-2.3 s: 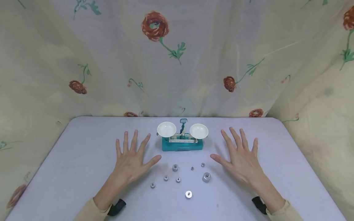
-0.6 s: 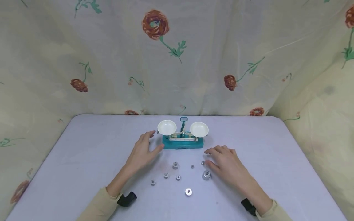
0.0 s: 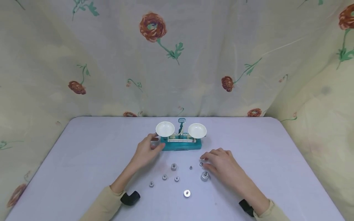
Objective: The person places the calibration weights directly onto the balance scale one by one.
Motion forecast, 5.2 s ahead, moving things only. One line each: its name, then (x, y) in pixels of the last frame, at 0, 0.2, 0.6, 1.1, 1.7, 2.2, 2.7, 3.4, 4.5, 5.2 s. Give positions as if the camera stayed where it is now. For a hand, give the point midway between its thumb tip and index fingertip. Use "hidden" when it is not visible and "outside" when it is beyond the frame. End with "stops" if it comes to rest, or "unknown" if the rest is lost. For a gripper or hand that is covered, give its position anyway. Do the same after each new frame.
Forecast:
small silver calibration weight: (201, 164) (201, 164) (202, 164) (202, 164) (202, 164) (202, 160) (204, 152) (200, 147) (196, 136) (194, 131)
right hand: (205, 159) (204, 161) (203, 163) (203, 163) (203, 162) (203, 160) (205, 152) (201, 147) (197, 136) (195, 131)

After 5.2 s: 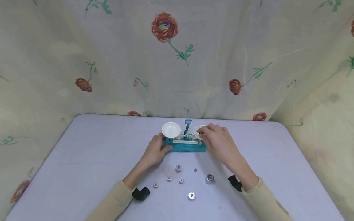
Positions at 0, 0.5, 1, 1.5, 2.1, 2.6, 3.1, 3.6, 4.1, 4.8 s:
right hand: (201, 133) (201, 133) (202, 133) (203, 133) (204, 138) (204, 145) (202, 152) (200, 160) (198, 163) (196, 166)

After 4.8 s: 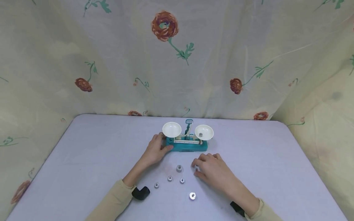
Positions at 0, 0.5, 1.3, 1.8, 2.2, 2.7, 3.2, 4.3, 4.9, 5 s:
tiny silver calibration weight: (196, 169) (196, 169) (196, 168) (197, 164) (198, 157) (201, 147) (204, 139) (205, 134) stops
right hand: (197, 166) (198, 167) (198, 165) (200, 162) (201, 156) (204, 147) (207, 139) (207, 134) stops

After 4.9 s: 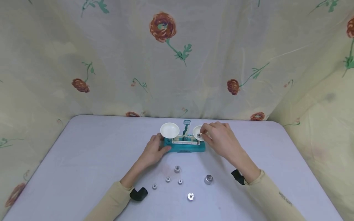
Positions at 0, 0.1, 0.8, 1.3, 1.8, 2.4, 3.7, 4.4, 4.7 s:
right hand: (204, 134) (204, 133) (208, 135) (210, 148) (211, 159) (209, 169) (208, 178) stops

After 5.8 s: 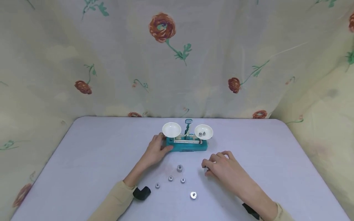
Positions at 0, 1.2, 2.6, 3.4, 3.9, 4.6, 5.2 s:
large silver calibration weight: (207, 169) (207, 154) (207, 131) stops
right hand: (207, 168) (206, 153) (207, 131) (206, 128) (205, 128) (206, 129) (211, 128)

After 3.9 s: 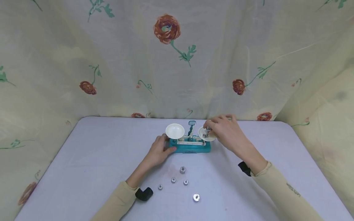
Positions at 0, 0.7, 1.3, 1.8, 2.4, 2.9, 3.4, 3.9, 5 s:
right hand: (209, 130) (209, 131) (214, 129) (210, 136) (202, 146) (193, 162) (191, 168) (187, 170) (186, 169)

